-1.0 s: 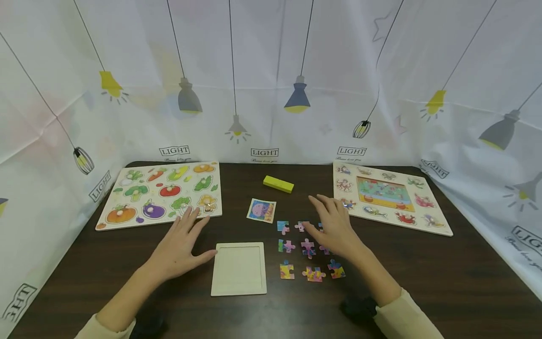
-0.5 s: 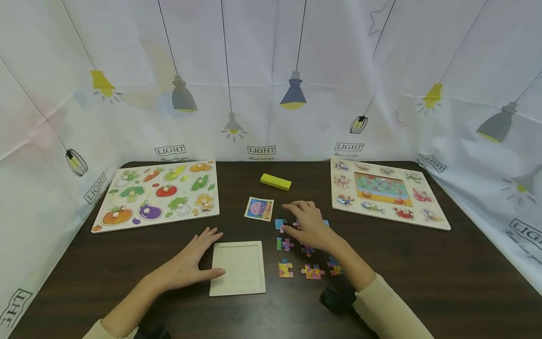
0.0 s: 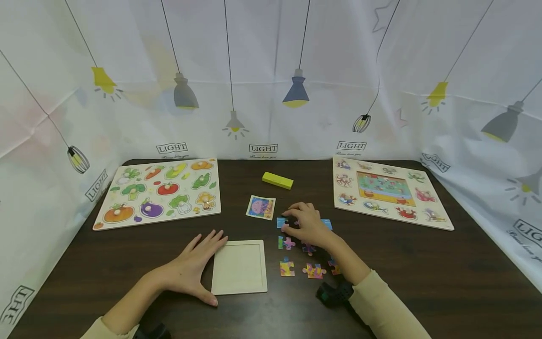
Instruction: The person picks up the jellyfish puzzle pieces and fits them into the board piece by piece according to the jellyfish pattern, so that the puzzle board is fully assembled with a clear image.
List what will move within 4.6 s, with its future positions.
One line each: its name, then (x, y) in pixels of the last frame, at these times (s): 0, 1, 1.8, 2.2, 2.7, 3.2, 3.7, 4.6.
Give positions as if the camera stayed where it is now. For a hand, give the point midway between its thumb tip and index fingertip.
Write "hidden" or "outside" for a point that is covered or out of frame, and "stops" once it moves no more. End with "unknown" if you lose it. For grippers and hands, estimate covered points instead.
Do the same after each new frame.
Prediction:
blue and pink corner puzzle piece with a bottom tab: (282, 222) (283, 222) (281, 223) (267, 229) (247, 240) (229, 247) stops
right hand: (291, 220) (291, 222) (291, 216) (278, 222) (259, 234) (244, 240) stops

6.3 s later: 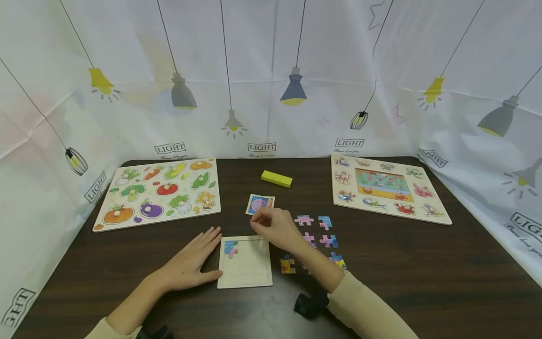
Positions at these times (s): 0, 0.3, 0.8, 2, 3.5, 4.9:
pink puzzle piece with jellyfish eyes: (304, 220) (304, 220) (304, 220) (303, 219) (289, 219) (245, 243)
right hand: (262, 223) (282, 214) (311, 206) (313, 217) (302, 214) (258, 236)

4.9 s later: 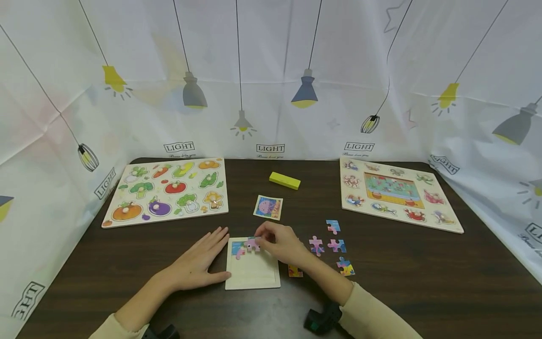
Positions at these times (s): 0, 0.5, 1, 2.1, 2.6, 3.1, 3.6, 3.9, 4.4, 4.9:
right hand: (265, 237) (264, 240) (263, 240) (261, 244) (262, 243) (263, 242) (275, 235) (285, 229) (308, 215) (327, 214)

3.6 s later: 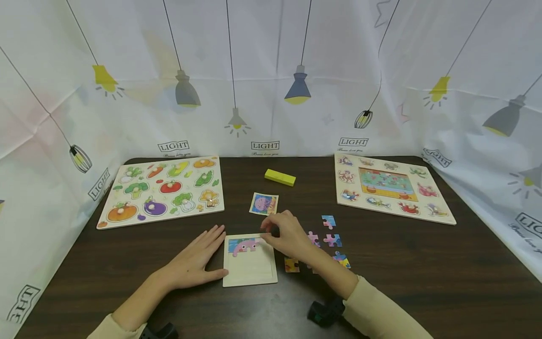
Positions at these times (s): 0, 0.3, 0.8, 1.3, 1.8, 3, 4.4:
right hand: (271, 232) (281, 225) (304, 211) (322, 210) (334, 212) stops

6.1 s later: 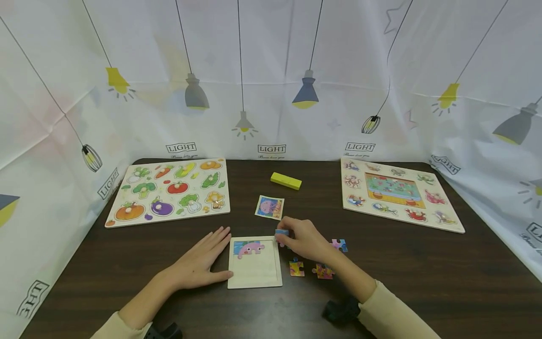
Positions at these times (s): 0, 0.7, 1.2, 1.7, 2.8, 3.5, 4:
blue corner puzzle piece with a pink patch: (282, 234) (269, 244) stops
right hand: (285, 234) (276, 242) (275, 244) (274, 243) (275, 241) (274, 241) (283, 235)

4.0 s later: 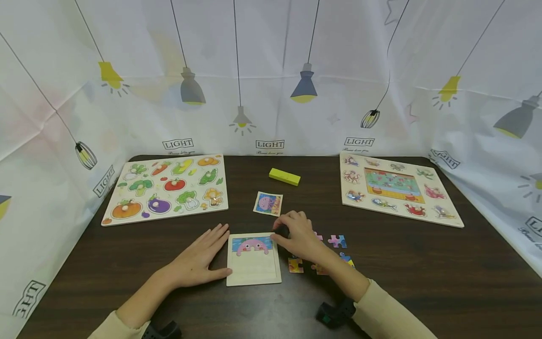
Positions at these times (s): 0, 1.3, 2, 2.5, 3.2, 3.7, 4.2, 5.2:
green and purple edge puzzle piece: hidden (295, 240) (289, 242) (284, 241) (272, 242) (257, 247) (245, 258) (238, 259)
right hand: (282, 232) (299, 239) (291, 240) (289, 235) (276, 235) (262, 239) (252, 249) (246, 250)

